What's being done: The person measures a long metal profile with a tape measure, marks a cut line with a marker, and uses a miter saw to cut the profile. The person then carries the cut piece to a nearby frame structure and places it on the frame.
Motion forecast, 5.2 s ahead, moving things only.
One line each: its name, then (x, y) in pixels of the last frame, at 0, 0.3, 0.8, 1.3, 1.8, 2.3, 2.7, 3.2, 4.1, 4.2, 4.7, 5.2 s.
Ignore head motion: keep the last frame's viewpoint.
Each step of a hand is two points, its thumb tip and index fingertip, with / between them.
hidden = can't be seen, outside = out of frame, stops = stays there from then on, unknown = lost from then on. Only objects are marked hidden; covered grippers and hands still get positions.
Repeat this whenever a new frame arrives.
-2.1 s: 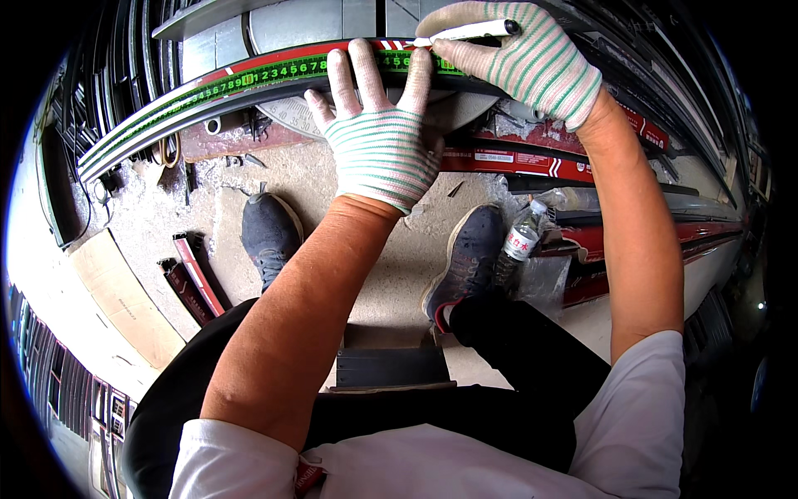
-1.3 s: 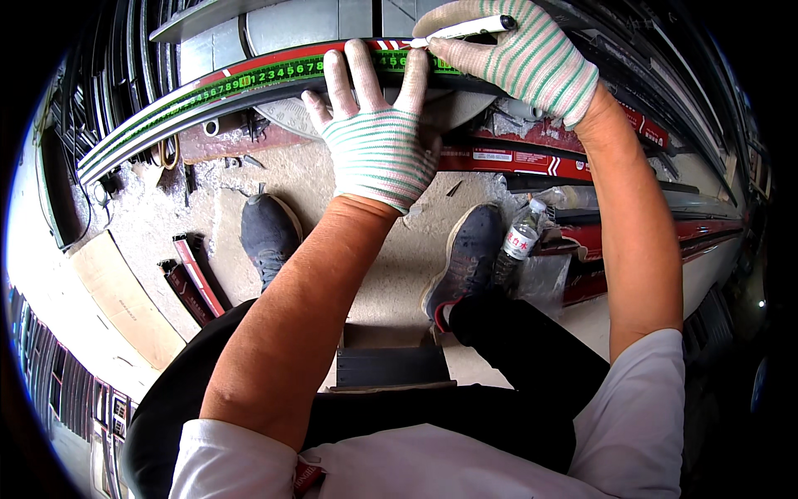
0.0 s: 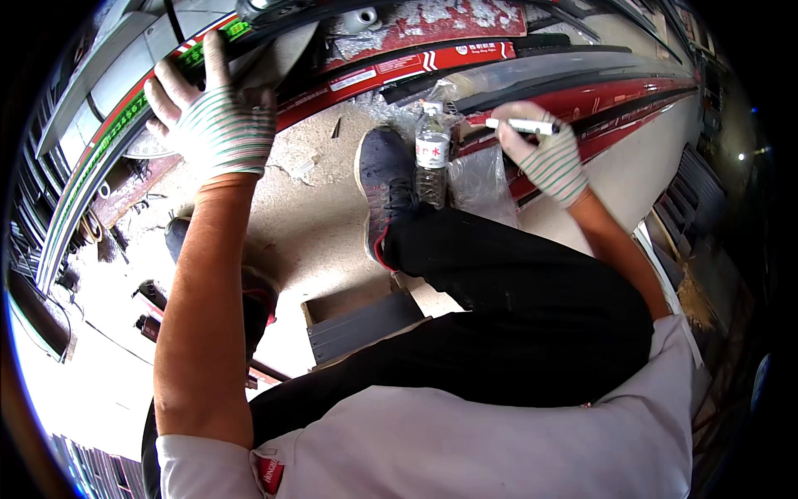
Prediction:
white marker pen: (524, 126) (509, 182) (506, 192) (516, 159) (508, 126) (498, 129) (492, 138) (496, 123) (512, 119) (531, 114) (555, 89) (526, 21)
left hand: (260, 87)/(230, 26) (257, 84)/(227, 23) (258, 79)/(228, 23) (252, 82)/(221, 27) (263, 76)/(221, 25) (256, 74)/(215, 24) (261, 75)/(216, 25) (260, 76)/(216, 25) (261, 75)/(213, 28) (259, 76)/(214, 29) (259, 78)/(220, 28) (251, 91)/(224, 30)
right hand: (498, 127)/(492, 115) (487, 175)/(487, 172) (487, 182)/(490, 188) (498, 147)/(496, 145) (494, 115)/(495, 107) (483, 120)/(483, 114) (477, 124)/(477, 120) (481, 115)/(479, 117) (505, 112)/(493, 115) (524, 106)/(507, 108) (560, 86)/(531, 73) (517, 22)/(469, 13)

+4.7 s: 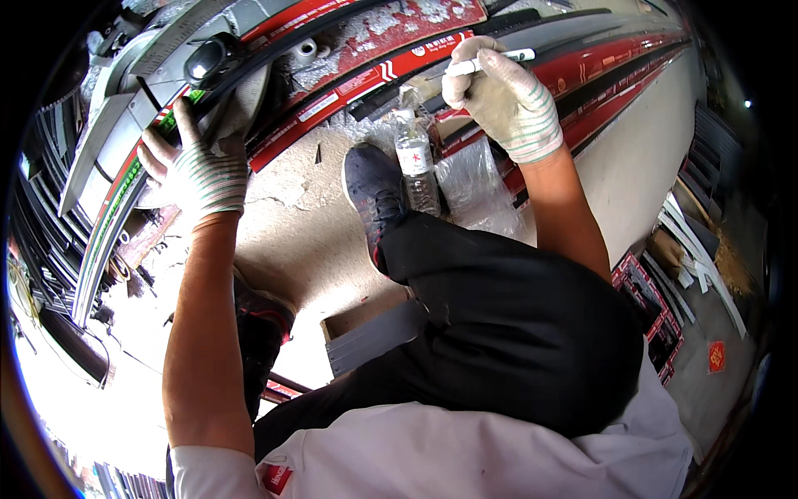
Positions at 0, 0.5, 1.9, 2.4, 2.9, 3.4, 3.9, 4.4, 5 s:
white marker pen: (489, 61) (392, 7) (172, 64) stops
green tape measure with black case: (130, 177) (131, 179) (144, 166) stops
left hand: (232, 127)/(185, 94) (228, 139)/(188, 95) (242, 141)/(191, 93) unknown
right hand: (493, 56)/(459, 53) (380, 13)/(346, 24) (166, 93)/(168, 86) stops

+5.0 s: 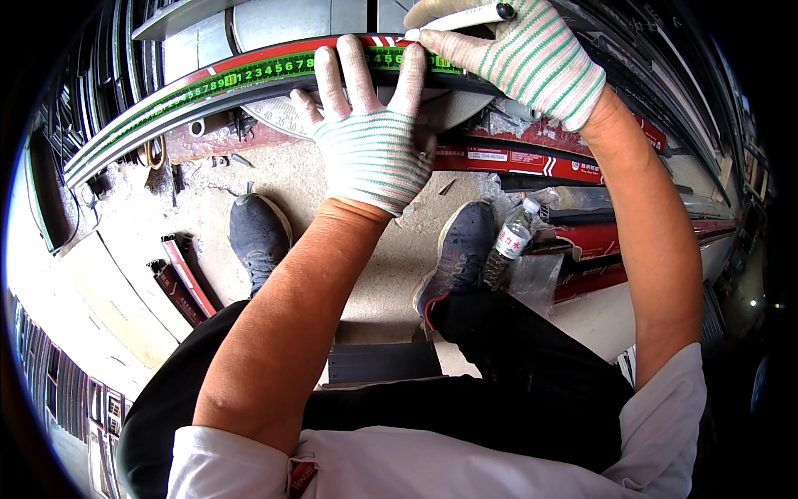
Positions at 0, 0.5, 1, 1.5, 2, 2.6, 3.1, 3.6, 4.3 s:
white marker pen: (461, 19) (462, 20) (461, 17) (462, 19) (462, 19) (472, 9) (591, 120) (479, 238) (482, 224)
left hand: (414, 134)/(422, 49) (416, 134)/(422, 50) (414, 132)/(423, 48) (413, 133)/(422, 50) (415, 134)/(421, 49) (413, 133)/(422, 49) (415, 126)/(419, 47) (414, 115)/(419, 40) (397, 121)/(404, 43)
right hand: (431, 38)/(423, 31) (432, 39)/(424, 32) (430, 35)/(425, 29) (431, 36)/(425, 29) (431, 39)/(425, 31) (440, 18)/(430, 10) (566, 93)/(548, 52) (459, 231)/(454, 211) (465, 214)/(458, 211)

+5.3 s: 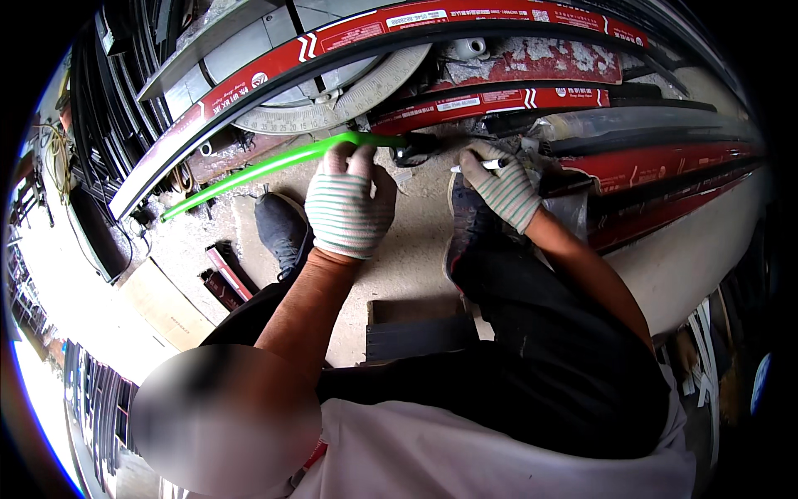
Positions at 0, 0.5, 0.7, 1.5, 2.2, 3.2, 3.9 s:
white marker pen: (480, 166) (475, 172) (476, 171) (475, 169) (471, 173) (451, 177) (436, 208)
long black metal profile with red film: (337, 41) (337, 41) (337, 41) (337, 41) (337, 41) (337, 41) (317, 57)
small dark marker cap: hidden hidden hidden (429, 195) (435, 197) hidden (428, 231)
left hand: (373, 168)/(374, 146) (397, 188)/(397, 175) (399, 185)/(401, 175) (431, 205)/(424, 190) (436, 207)/(429, 195) (424, 208)/(402, 180) (176, 165)/(155, 122)
right hand: (461, 159)/(457, 164) (462, 164)/(459, 173) (468, 160)/(462, 172) (468, 152)/(461, 165) (461, 156)/(458, 176) (436, 159)/(438, 181) (525, 34)/(532, 52)

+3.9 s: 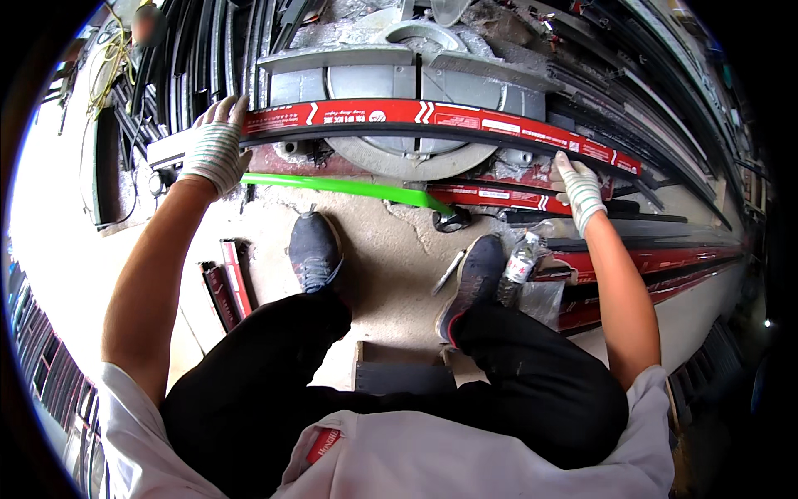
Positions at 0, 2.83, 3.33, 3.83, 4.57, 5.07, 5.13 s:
long black metal profile with red film: (405, 116) outside (398, 106) (400, 91) (409, 84) stops
left hand: (242, 145)/(246, 95) (222, 98)/(212, 79) (225, 127)/(225, 115) (224, 122)/(220, 104) (228, 104)/(233, 86) stops

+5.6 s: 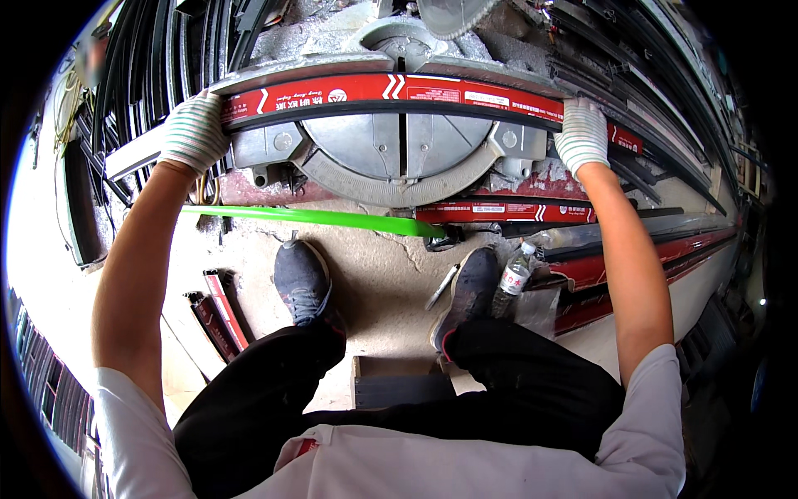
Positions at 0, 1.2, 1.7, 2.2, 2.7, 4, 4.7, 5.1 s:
miter saw head with blue handle: (455, 15) hidden (448, 130) (423, 144) (428, 148) (423, 149) (446, 135) (438, 144)

